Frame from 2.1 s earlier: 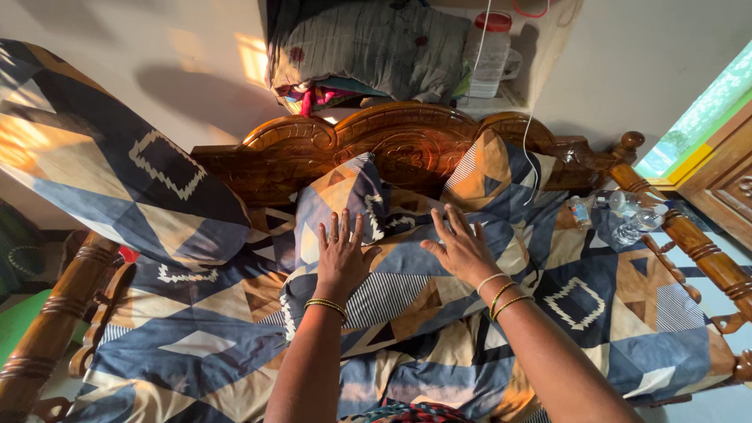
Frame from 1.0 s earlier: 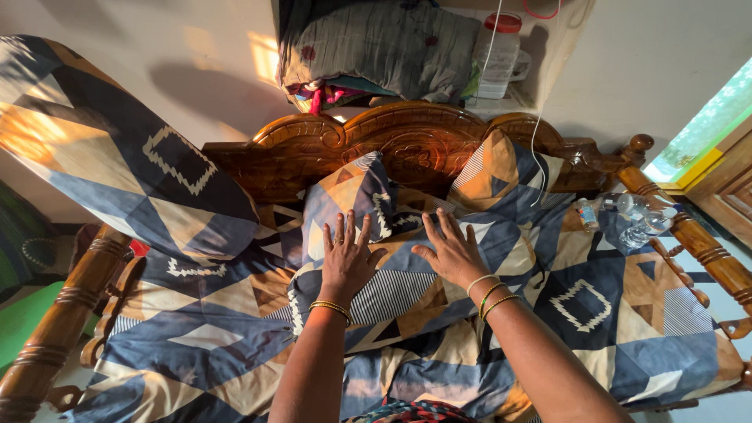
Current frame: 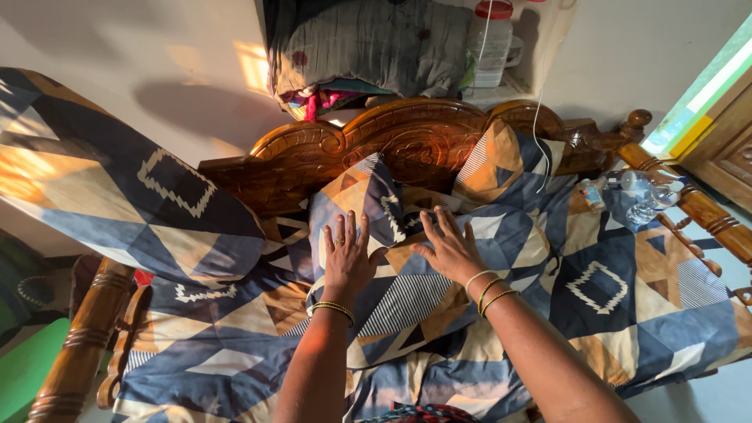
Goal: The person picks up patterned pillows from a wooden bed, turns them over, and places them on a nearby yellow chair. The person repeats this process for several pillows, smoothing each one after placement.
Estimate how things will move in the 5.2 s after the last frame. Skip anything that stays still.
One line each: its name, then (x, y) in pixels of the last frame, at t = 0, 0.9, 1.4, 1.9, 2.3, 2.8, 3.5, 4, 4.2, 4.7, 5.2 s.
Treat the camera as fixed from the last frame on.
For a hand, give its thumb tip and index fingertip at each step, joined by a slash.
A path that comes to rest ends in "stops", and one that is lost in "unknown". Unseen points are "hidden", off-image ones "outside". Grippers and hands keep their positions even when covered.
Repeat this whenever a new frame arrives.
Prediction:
plump geometric-patterned square pillow: (356, 208) (356, 208) (356, 208) (356, 208) (357, 202) (356, 204) (390, 177) (436, 221) (436, 208) (408, 235) (395, 242)
left hand: (386, 250)/(363, 216) (384, 225)/(364, 197) (385, 214)/(365, 191) (386, 217)/(366, 197) (384, 219)/(365, 199) (375, 220)/(352, 202) (311, 213)/(297, 227) (340, 228)/(359, 248) (347, 220)/(364, 229) (335, 231)/(341, 231) (317, 232)/(324, 228)
right hand: (414, 248)/(424, 212) (403, 222)/(412, 192) (391, 221)/(398, 194) (386, 228)/(400, 207) (377, 224)/(410, 206) (381, 217)/(391, 208) (436, 150)/(433, 147) (497, 176)/(490, 162) (504, 188)/(498, 174) (502, 232)/(495, 217) (423, 232)/(444, 199)

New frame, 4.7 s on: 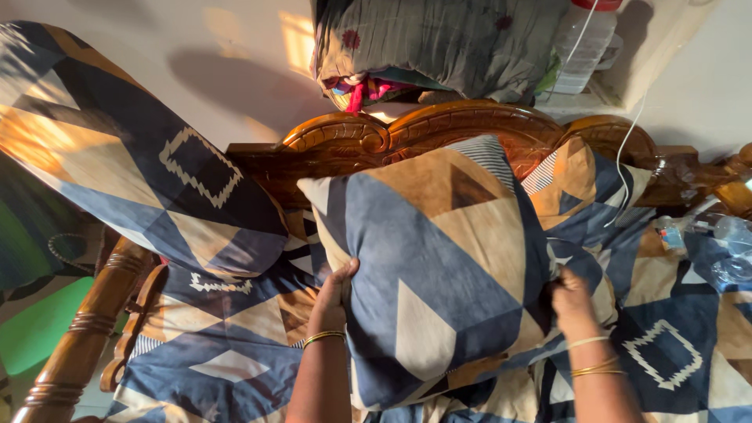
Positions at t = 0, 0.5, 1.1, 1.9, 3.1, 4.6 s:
plump geometric-patterned square pillow: (435, 270) (419, 282) (417, 292) (418, 255) (456, 270) (416, 275)
left hand: (354, 262)/(361, 259) (335, 261)/(344, 256) (337, 276)/(345, 271) (321, 216)/(331, 229) (347, 259)/(361, 256) (361, 299)/(356, 302)
right hand: (546, 287)/(539, 269) (456, 290)/(486, 255) (407, 279)/(424, 242) (506, 209)/(497, 215) (427, 353)/(405, 342) (377, 221)/(365, 193)

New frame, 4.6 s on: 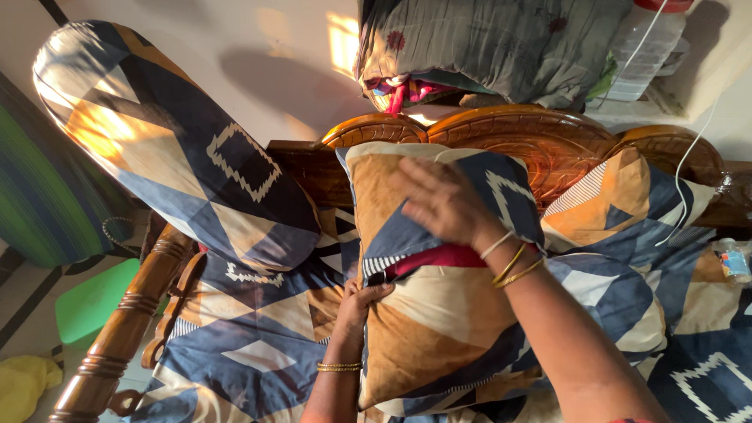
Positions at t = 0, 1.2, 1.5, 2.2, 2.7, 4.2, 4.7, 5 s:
plump geometric-patterned square pillow: (444, 270) (446, 230) (424, 196) (391, 231) (386, 241) (414, 295) (419, 275) (430, 283)
left hand: (387, 287)/(383, 289) (347, 247)/(352, 244) (418, 243)/(392, 215) (348, 246)/(349, 245) (348, 246)/(351, 251) (356, 269)/(359, 262) (336, 242)/(347, 241) (348, 232)/(351, 257)
right hand: (410, 211)/(401, 182) (541, 232)/(538, 225) (447, 252)/(457, 241) (376, 312)/(368, 263) (427, 279)/(418, 243) (441, 192)/(438, 176) (520, 239)/(498, 245) (527, 247)/(510, 252)

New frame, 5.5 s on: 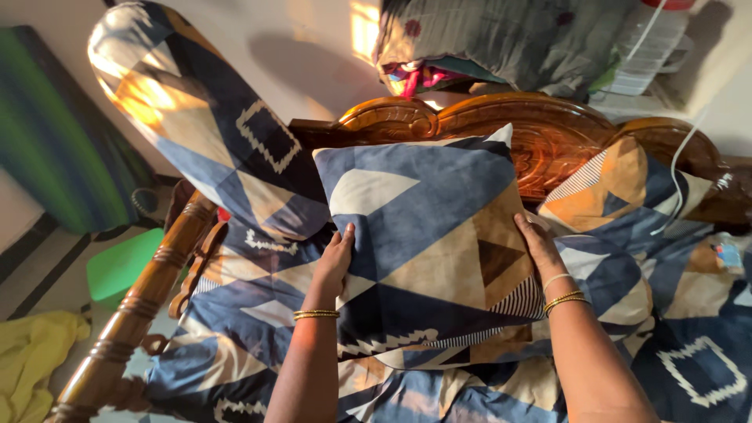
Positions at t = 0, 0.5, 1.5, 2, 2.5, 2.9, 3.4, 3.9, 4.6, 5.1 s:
plump geometric-patterned square pillow: (429, 247) (396, 258) (308, 317) (235, 385) outside outside outside outside outside outside
left hand: (349, 226)/(353, 230) (309, 257)/(316, 257) (208, 366)/(216, 353) outside outside outside outside outside outside outside
right hand: (520, 217)/(510, 214) (475, 221)/(467, 227) (378, 239)/(377, 243) (302, 278)/(304, 277) (230, 345)/(241, 342) (162, 420)/(176, 409) outside outside outside outside

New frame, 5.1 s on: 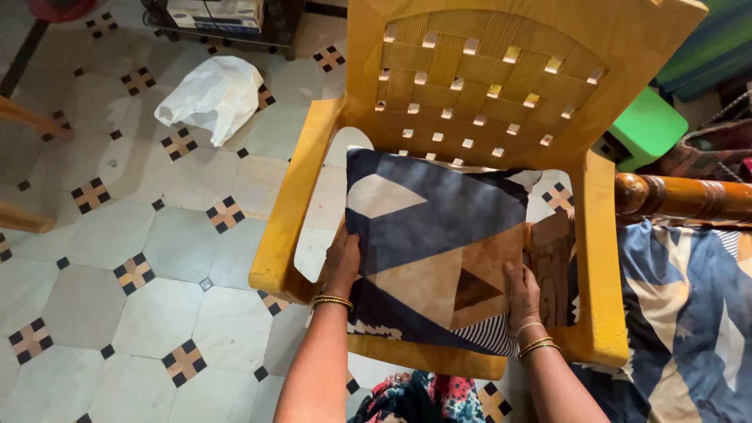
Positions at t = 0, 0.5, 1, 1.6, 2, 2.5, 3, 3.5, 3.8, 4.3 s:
plump geometric-patterned square pillow: (435, 250) (427, 263) (427, 264) (442, 306) (442, 306) (442, 306) (442, 306) (442, 306) hidden hidden
left hand: (356, 234)/(348, 223) (392, 247)/(390, 227) (430, 291)/(413, 251) (452, 286)/(439, 240) (626, 301)/(630, 235) outside outside outside outside outside
right hand: (512, 265)/(509, 263) (494, 269)/(495, 269) (430, 286)/(446, 253) (465, 302)/(487, 262) (650, 325)/(705, 281) outside outside outside outside outside

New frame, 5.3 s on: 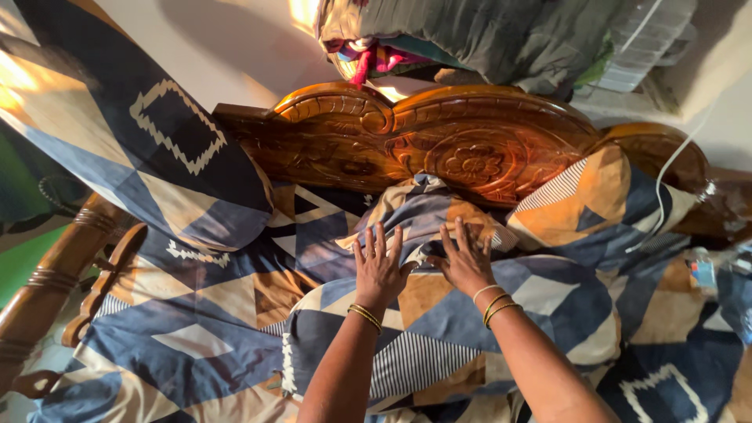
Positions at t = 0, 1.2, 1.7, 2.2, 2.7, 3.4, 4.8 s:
flat geometric-patterned square pillow: (429, 217) (431, 215) (426, 208) (398, 251) (421, 276) (431, 287) (413, 294)
left hand: (416, 265)/(398, 228) (425, 255)/(404, 227) (388, 233)/(387, 244) (282, 258)/(319, 240) (345, 237)/(348, 252) (382, 276)/(374, 263) (360, 281)/(365, 286)
right hand: (429, 260)/(443, 224) (436, 252)/(437, 248) (461, 210)/(472, 214) (489, 269)/(484, 248) (537, 360)/(511, 352) (501, 278)/(504, 276) (442, 263)/(456, 247)

